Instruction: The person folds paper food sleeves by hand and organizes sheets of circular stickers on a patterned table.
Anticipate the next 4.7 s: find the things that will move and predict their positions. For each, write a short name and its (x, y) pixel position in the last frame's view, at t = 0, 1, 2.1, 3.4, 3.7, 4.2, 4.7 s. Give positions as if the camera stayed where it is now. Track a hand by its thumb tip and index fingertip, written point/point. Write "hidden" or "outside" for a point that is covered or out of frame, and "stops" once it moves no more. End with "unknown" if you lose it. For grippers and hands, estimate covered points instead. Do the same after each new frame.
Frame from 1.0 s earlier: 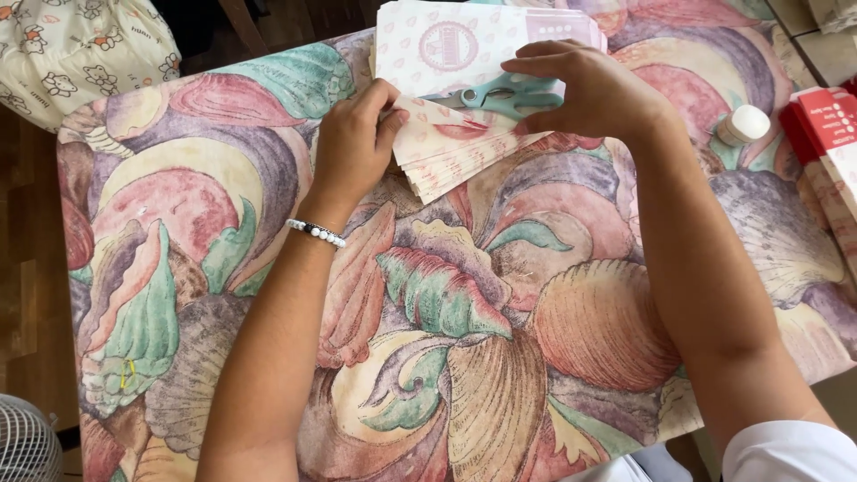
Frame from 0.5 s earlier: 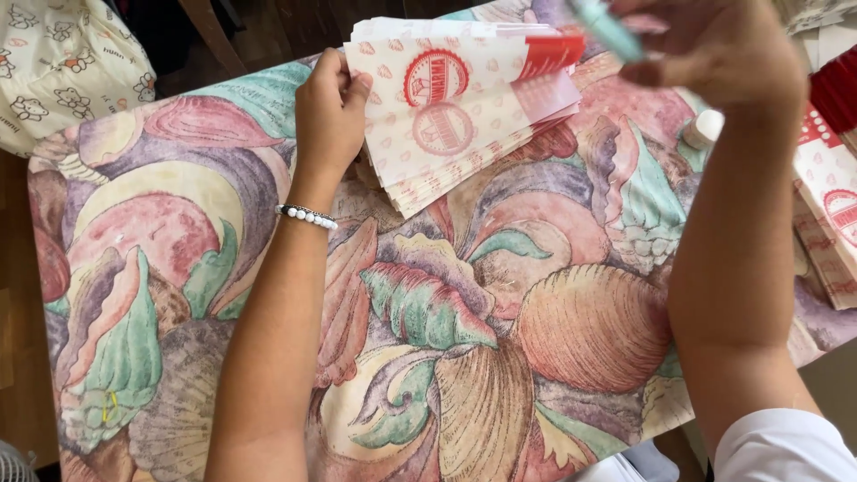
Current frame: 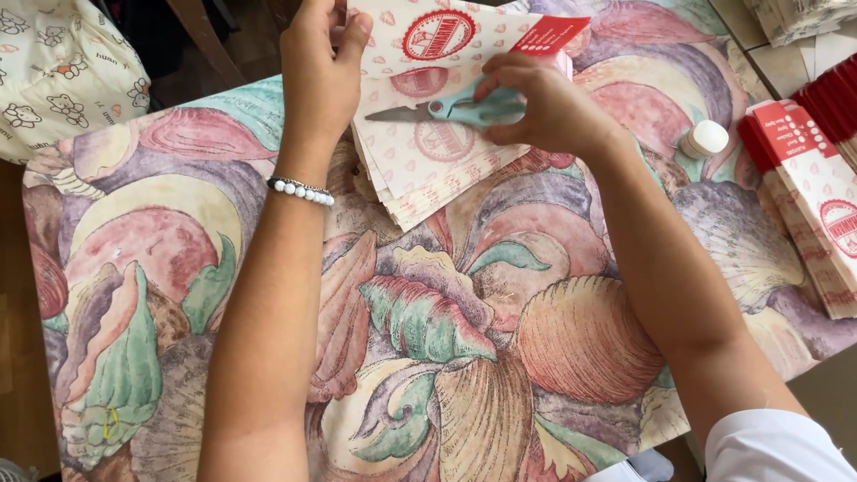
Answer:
teal-handled scissors: (457, 108) (473, 124) stops
white and pink printed paper sleeve sheet: (462, 36) (519, 307) (567, 319) (580, 334) (575, 338) (585, 341) (583, 338)
left hand: (364, 14)/(363, 10) (474, 291)/(459, 285) (503, 342)/(498, 362) (497, 348)/(498, 334) (513, 352)/(506, 311) (506, 343)/(509, 349) (513, 332)/(506, 347)
right hand: (487, 138)/(478, 104) (529, 364)/(528, 355) (657, 316)/(710, 256) (693, 350)/(735, 316) (685, 339)/(705, 321) (695, 348)/(733, 330) (681, 335)/(715, 316)

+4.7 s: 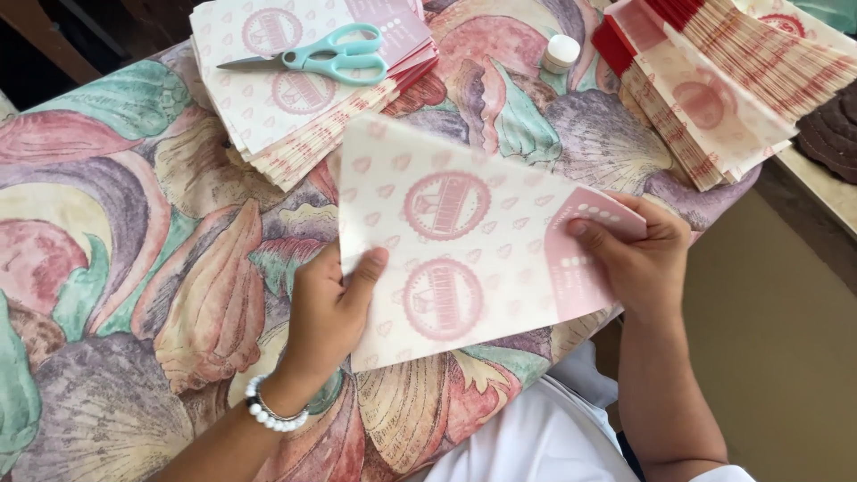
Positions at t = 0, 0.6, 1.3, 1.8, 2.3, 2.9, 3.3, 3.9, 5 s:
white and pink printed paper sleeve sheet: (471, 248) (468, 238) (467, 235) (455, 235) (453, 229) (442, 240) (441, 242) (440, 243) (448, 251)
left hand: (380, 242)/(386, 264) (377, 250)/(387, 243) (394, 258)/(397, 236) (392, 256)/(398, 231) (391, 253)/(400, 231) (358, 202)/(343, 185) (349, 199)/(347, 171) (350, 183)/(355, 176) (345, 185)/(351, 175)
right hand: (558, 224)/(585, 199) (554, 232)/(579, 200) (537, 192)/(565, 137) (463, 149)/(462, 137) (461, 146)/(460, 137) (400, 168)/(399, 167) (389, 172)/(389, 173) (390, 172)/(391, 172) (471, 171)/(449, 177)

